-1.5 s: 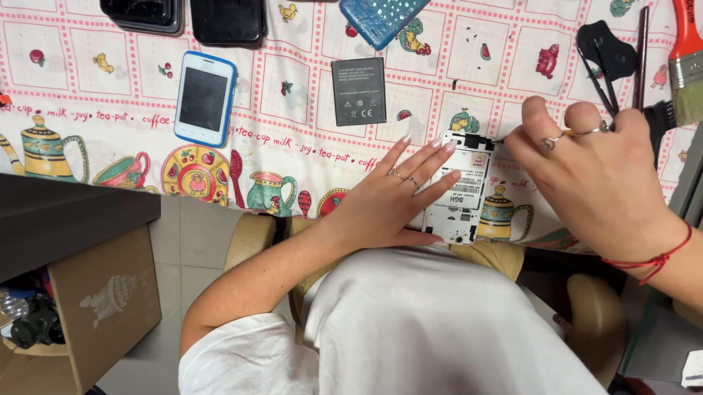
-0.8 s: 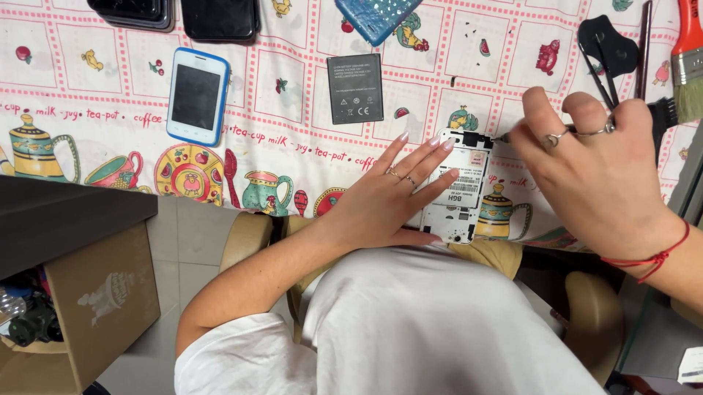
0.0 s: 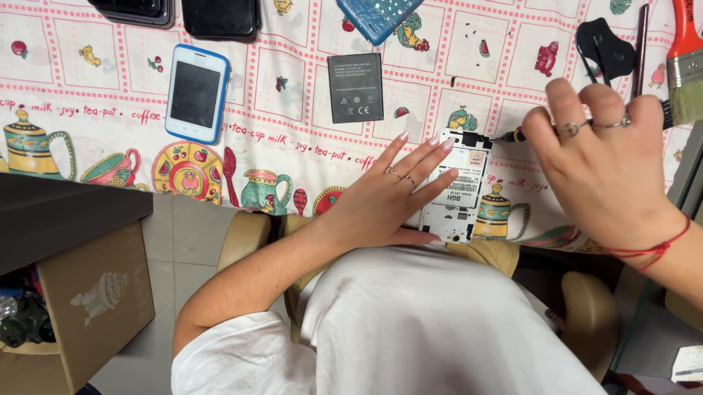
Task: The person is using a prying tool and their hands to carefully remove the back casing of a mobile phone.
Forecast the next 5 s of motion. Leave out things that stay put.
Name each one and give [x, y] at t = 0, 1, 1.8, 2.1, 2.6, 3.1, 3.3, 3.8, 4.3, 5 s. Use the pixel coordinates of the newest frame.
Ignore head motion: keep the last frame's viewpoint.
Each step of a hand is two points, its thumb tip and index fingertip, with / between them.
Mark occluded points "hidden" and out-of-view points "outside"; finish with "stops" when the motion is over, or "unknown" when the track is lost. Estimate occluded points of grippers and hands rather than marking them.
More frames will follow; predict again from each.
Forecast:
black and yellow screwdriver: [562, 128] [563, 129] [569, 139] [579, 121] [591, 108] [580, 115] [574, 115] stops
right hand: [560, 123]/[553, 119] [523, 135]/[564, 143] [540, 134]/[573, 138] [551, 122]/[593, 119] [583, 100]/[596, 96] [603, 101]/[595, 103] [596, 102]/[588, 104] stops

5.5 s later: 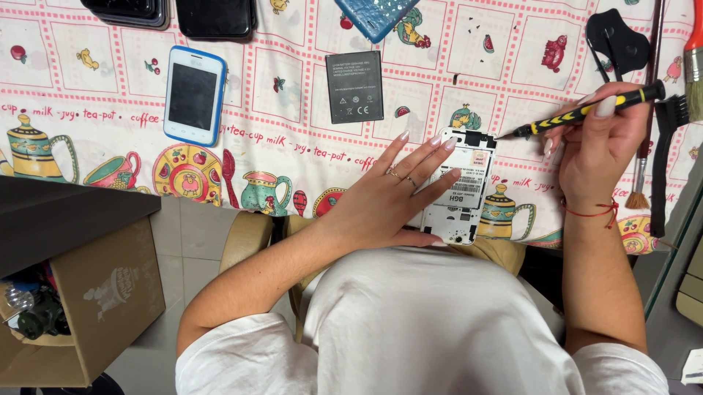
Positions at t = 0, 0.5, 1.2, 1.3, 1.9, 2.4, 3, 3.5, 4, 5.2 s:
white BGH phone with exposed back: [458, 187] [458, 188] [459, 186] [459, 185] [454, 174] [442, 168] [439, 148] [438, 168] [438, 169] [434, 172]
black and yellow screwdriver: [582, 114] [567, 73] [568, 54] [573, 61] [573, 60] [565, 80] [585, 86] [583, 105] [563, 128] [557, 144]
left hand: [445, 242]/[457, 173] [445, 241]/[459, 173] [444, 241]/[459, 172] [442, 238]/[456, 178] [445, 225]/[424, 175] [434, 215]/[435, 160] [424, 190]/[434, 146] [412, 197]/[429, 174] [421, 199]/[429, 148] [419, 202]/[437, 153]
right hand: [605, 99]/[598, 101] [598, 60]/[570, 68] [591, 45]/[587, 46] [597, 53]/[595, 52] [598, 65]/[591, 55] [563, 86]/[571, 73] [615, 73]/[597, 77] [613, 94]/[583, 95] [580, 126]/[554, 120] [539, 147]/[587, 133]

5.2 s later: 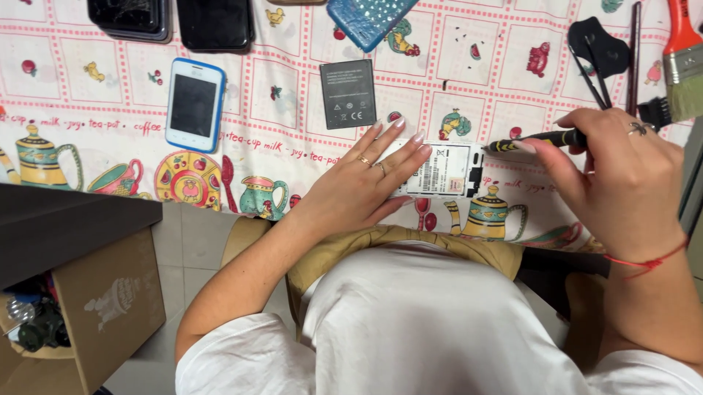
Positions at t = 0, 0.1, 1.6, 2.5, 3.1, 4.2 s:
white BGH phone with exposed back: [426, 170] [426, 168] [426, 170] [428, 169] [441, 172] [460, 169]
black and yellow screwdriver: [544, 140] [543, 143] [552, 140] [554, 138] [568, 149] [590, 141]
left hand: [413, 200]/[428, 152] [411, 200]/[429, 154] [412, 198]/[424, 162] [414, 197]/[426, 162] [424, 200]/[435, 161] [439, 201]/[454, 156]
right hand: [527, 144]/[572, 129] [529, 148]/[572, 138] [580, 142]/[547, 137] [578, 135]/[562, 134] [581, 151]/[556, 141] [554, 155]/[605, 135]

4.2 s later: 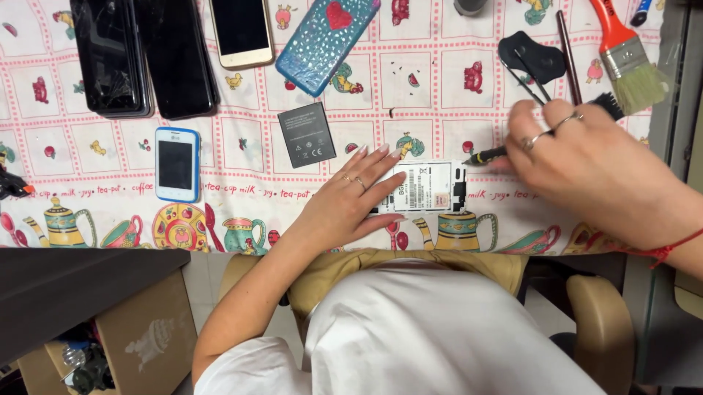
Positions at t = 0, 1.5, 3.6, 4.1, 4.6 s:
black and yellow screwdriver: [522, 147] [522, 154] [517, 161] [518, 157] [517, 154]
left hand: [402, 219]/[405, 176] [411, 242]/[409, 188] unknown
right hand: [492, 165]/[536, 140] [547, 151]/[511, 154] [541, 159]/[512, 155] [540, 156]/[515, 144] [524, 150]/[531, 146]

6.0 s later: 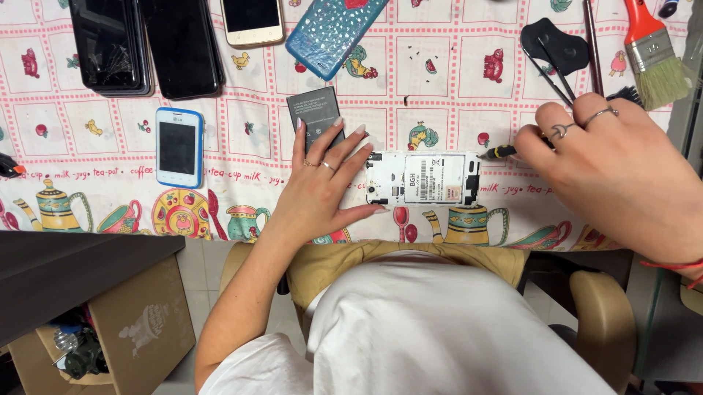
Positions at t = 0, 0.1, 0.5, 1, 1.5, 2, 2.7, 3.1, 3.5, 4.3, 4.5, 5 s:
black and yellow screwdriver: [535, 147] [535, 146] [535, 145] [535, 145] [536, 145] [535, 148] [536, 147] [527, 122] [499, 90] [524, 54] [539, 49] [516, 65]
left hand: [384, 209]/[372, 146] [384, 209]/[372, 146] [383, 208]/[372, 146] [383, 208]/[371, 146] [384, 208]/[373, 146] [384, 209]/[372, 146] [384, 208]/[372, 146] [383, 207]/[372, 147] [384, 207]/[372, 147] [383, 208]/[371, 148] [383, 206]/[366, 153] [362, 174]/[359, 162]
right hand: [562, 138]/[555, 143] [561, 138]/[553, 143] [561, 138]/[554, 143] [559, 139]/[552, 143] [560, 139]/[551, 145] [564, 146]/[530, 148] [557, 138]/[552, 145] [567, 123]/[547, 108] [549, 120]/[508, 85] [566, 106]/[533, 55] [566, 98]/[544, 69] [514, 134]/[523, 104]

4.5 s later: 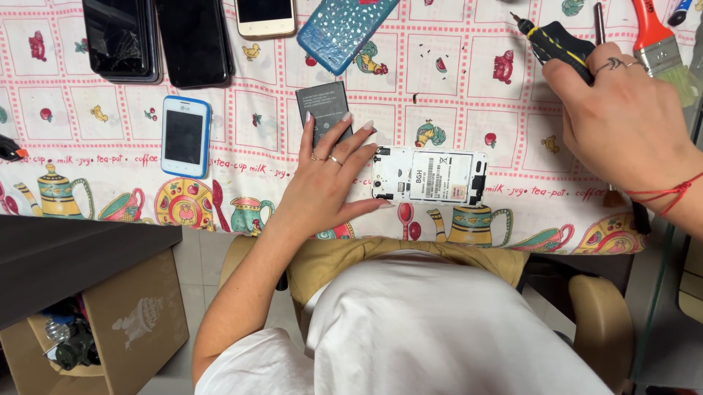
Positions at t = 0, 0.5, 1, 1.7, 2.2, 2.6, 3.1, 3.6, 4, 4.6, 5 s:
black and yellow screwdriver: [552, 49] [529, 64] stops
flat black prying tool: [568, 39] [568, 39] [568, 39] [570, 45] [596, 39] [526, 139] [535, 150] [547, 131] [545, 129] [545, 134] [544, 136]
left hand: [389, 202]/[375, 148] [369, 168]/[367, 157] [395, 187]/[397, 127] [400, 191]/[390, 144] [413, 205]/[403, 144] [416, 215]/[397, 160] [401, 194]/[392, 149] stops
right hand: [576, 100]/[555, 70] [522, 134]/[533, 105] [486, 191]/[476, 161] [576, 62]/[602, 45] [599, 58]/[620, 62] [529, 143]/[547, 132] [525, 154]/[543, 154] [538, 135]/[556, 123] [538, 134]/[568, 101] [542, 135]/[564, 111] [537, 137]/[563, 120]

